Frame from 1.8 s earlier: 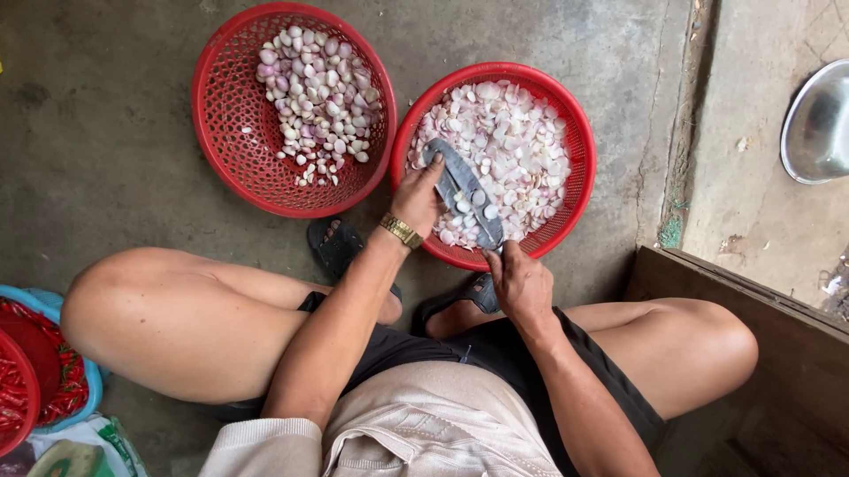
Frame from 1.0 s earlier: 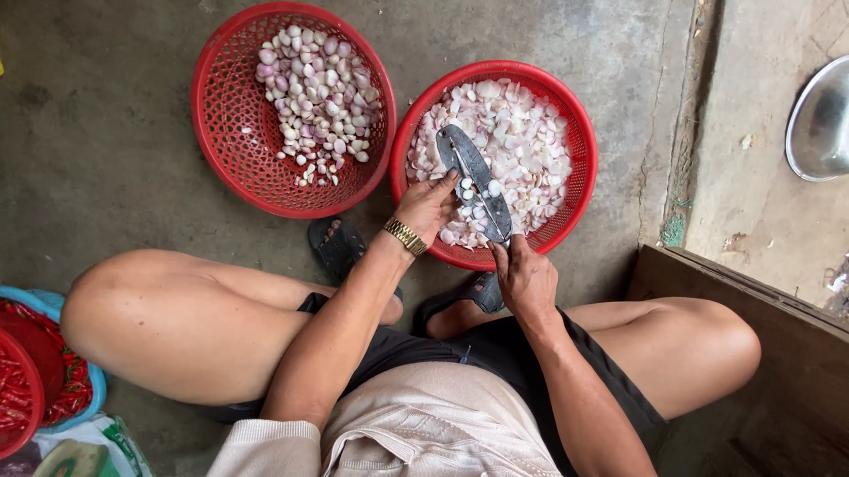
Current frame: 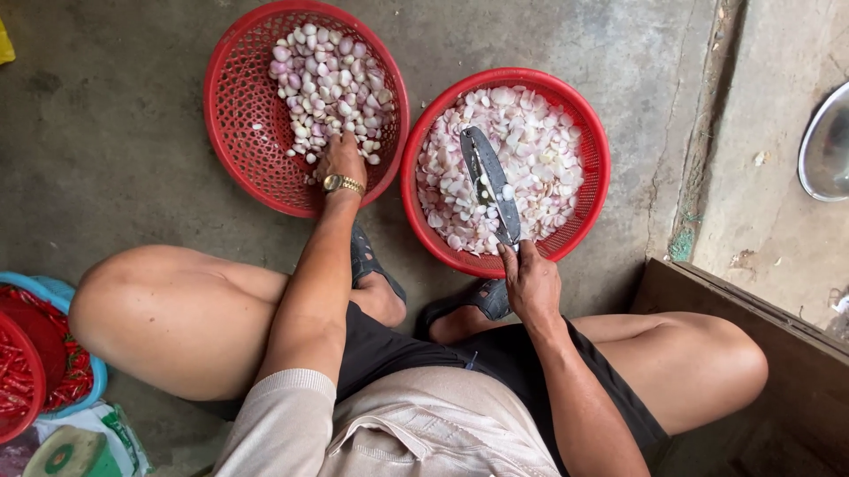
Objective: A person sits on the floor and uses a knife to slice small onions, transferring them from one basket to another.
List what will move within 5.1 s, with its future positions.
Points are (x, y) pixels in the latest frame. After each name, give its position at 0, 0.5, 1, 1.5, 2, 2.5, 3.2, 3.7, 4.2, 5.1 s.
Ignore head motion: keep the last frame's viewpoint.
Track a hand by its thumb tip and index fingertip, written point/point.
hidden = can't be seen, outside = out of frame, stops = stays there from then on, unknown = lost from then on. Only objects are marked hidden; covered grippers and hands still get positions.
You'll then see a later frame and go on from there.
dark slicing knife: (491, 184) (485, 183) (478, 186) (501, 174) (480, 198) (490, 193) (517, 173) (506, 178) (504, 175) (486, 188)
left hand: (354, 154)/(348, 143) (409, 135)/(408, 127) (449, 165)/(460, 174) (474, 173)/(481, 192) (469, 158)/(458, 176) (486, 176)/(468, 183) (440, 160)/(445, 157) (374, 159)/(368, 161) (440, 149)/(444, 141) (463, 153)/(456, 180)
right hand: (500, 245)/(513, 261) (498, 247)/(514, 259) (494, 245)/(512, 258) (508, 234)/(523, 250) (495, 256)/(512, 270) (501, 252)/(517, 268) (519, 234)/(531, 251) (511, 235)/(523, 255) (511, 238)/(527, 255) (501, 248)/(519, 262)

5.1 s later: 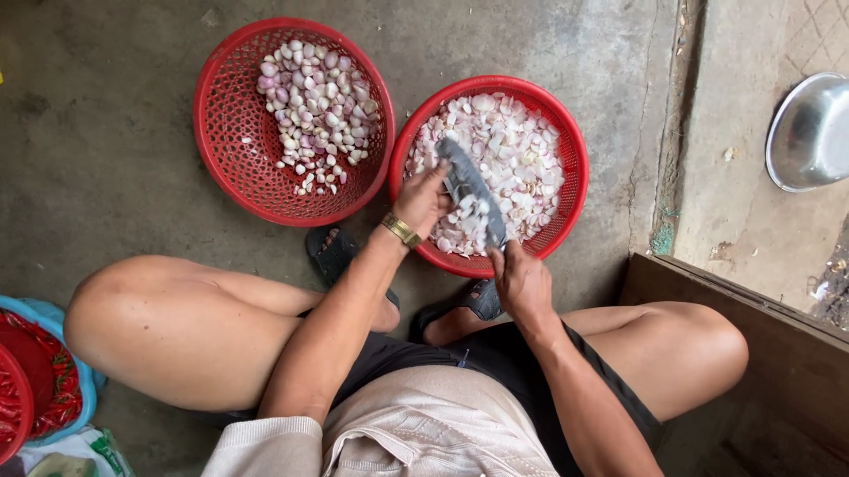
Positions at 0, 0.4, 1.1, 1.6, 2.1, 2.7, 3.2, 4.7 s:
dark slicing knife: (472, 192) (468, 199) (479, 192) (482, 186) (474, 190) (476, 184) (482, 182) (488, 179)
left hand: (449, 158)/(443, 184) (461, 171)/(449, 182) (466, 177)/(463, 188) (350, 176)/(343, 177) (380, 139)/(383, 139) (460, 170)/(459, 190) (457, 169)/(458, 179) (343, 171)/(336, 171)

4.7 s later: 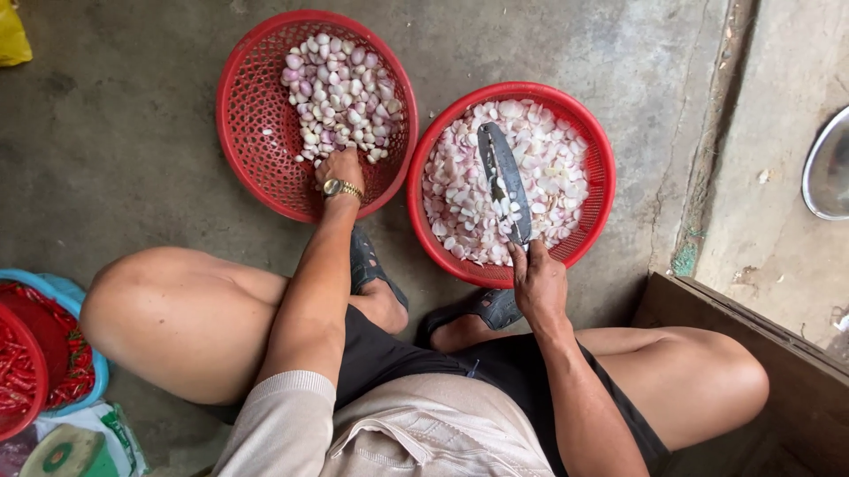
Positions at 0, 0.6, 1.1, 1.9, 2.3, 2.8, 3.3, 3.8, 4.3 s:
dark slicing knife: (505, 183) (482, 193) (505, 184) (491, 199) (520, 181) (513, 186) (490, 191) (508, 186) (489, 206)
left hand: (358, 165)/(350, 165) (418, 152)/(423, 147) (484, 187)/(490, 205) (477, 180)/(471, 190) (480, 201)/(491, 189) (345, 155)/(339, 153) (427, 149)/(424, 145) (485, 187)/(492, 201) (479, 171)/(470, 191)
right hand: (511, 242)/(523, 260) (498, 254)/(514, 267) (510, 243)/(526, 260) (503, 262)/(521, 276) (522, 240)/(534, 259) (514, 244)/(527, 263) (504, 251)/(522, 268) (515, 243)/(530, 260) (502, 268)/(519, 281)

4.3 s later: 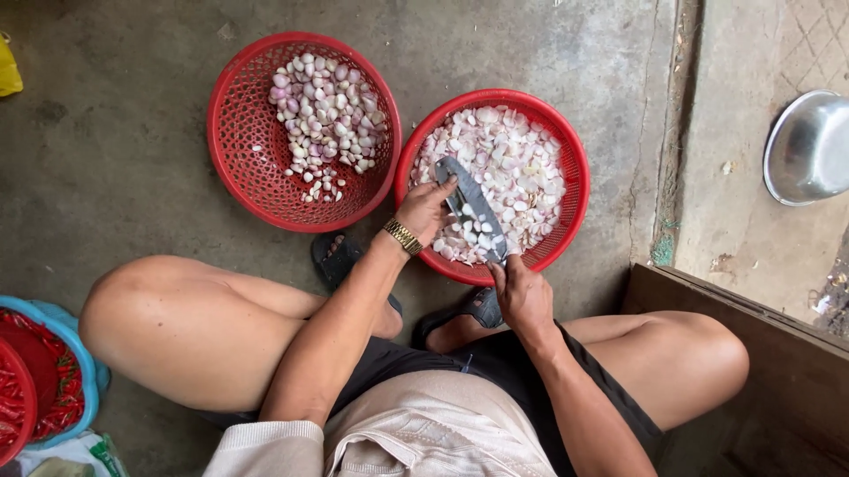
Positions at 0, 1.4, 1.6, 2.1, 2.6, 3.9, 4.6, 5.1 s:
dark slicing knife: (472, 208) (493, 190) (489, 191) (481, 192) (481, 190) (491, 189) (489, 191) (484, 193)
left hand: (459, 172)/(452, 193) (344, 190)/(335, 192) (353, 188)/(348, 189) (415, 157)/(421, 164) (466, 181)/(464, 196) (344, 197)/(334, 194) (336, 176)/(337, 175) (355, 179)/(351, 176)
right hand: (489, 266)/(507, 278) (499, 241)/(512, 260) (497, 243)/(510, 261) (497, 249)/(513, 264) (498, 248)/(515, 261) (498, 245)/(512, 259) (496, 246)/(510, 263) (493, 248)/(506, 263)

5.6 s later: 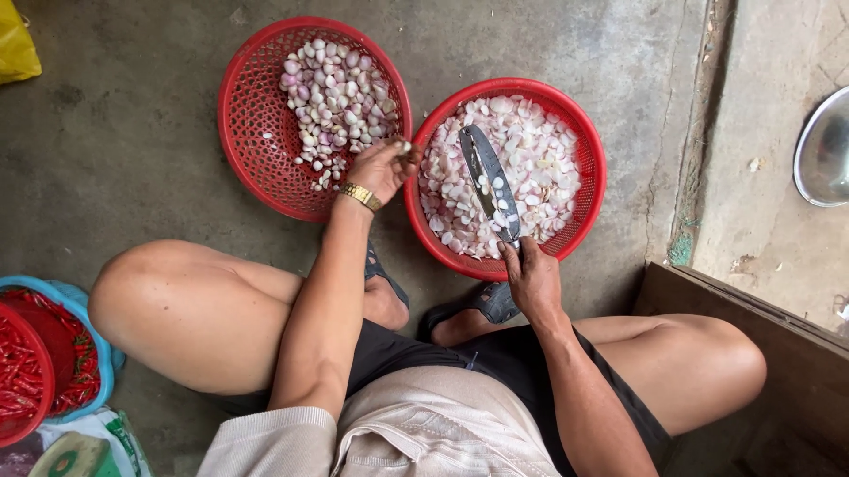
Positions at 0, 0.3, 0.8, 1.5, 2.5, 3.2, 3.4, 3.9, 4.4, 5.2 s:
dark slicing knife: (491, 183) (497, 181) (482, 194) (544, 173) (560, 146) (562, 145) (559, 146) (493, 188) (490, 196) (501, 192)
small peeled onion: (406, 147) (452, 173) hidden hidden hidden hidden hidden hidden hidden hidden
left hand: (402, 143)/(402, 138) (450, 170)/(454, 165) (457, 171)/(459, 179) (455, 188)/(454, 196) (483, 113)/(491, 100) (488, 108)/(483, 112) (489, 118)/(489, 118) (447, 155)/(464, 165) (463, 172)/(459, 189) (481, 175)/(481, 205)
right hand: (498, 245)/(512, 258) (503, 245)/(516, 256) (502, 254)/(519, 262) (537, 236)/(537, 258) (543, 220)/(544, 234) (537, 217)/(541, 236) (535, 218)/(541, 238) (508, 248)/(521, 262) (507, 258)/(525, 270) (512, 252)/(528, 265)

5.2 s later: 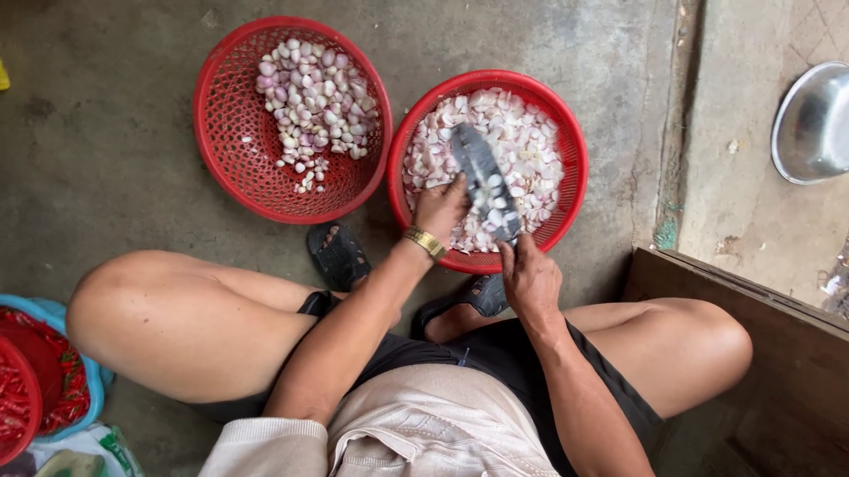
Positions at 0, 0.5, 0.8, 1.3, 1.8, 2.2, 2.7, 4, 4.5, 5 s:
dark slicing knife: (486, 183) (500, 163) (492, 170) (459, 185) (477, 181) (475, 186) (495, 170) (475, 189) stops
left hand: (465, 166)/(466, 197) (331, 143)/(327, 140) (334, 155)/(327, 149) (384, 137)/(392, 128) (458, 191)/(462, 198) (454, 192)/(459, 195) (475, 177)/(483, 187) (465, 170)/(465, 185) (462, 169)/(461, 190) (461, 165)/(464, 177)
right hand: (500, 243)/(516, 254) (512, 227)/(530, 230) (505, 230)/(522, 235) (484, 242)/(502, 249) (495, 241)/(514, 252) (493, 242)/(508, 255) (507, 226)/(520, 243) (492, 247)/(508, 258) stops

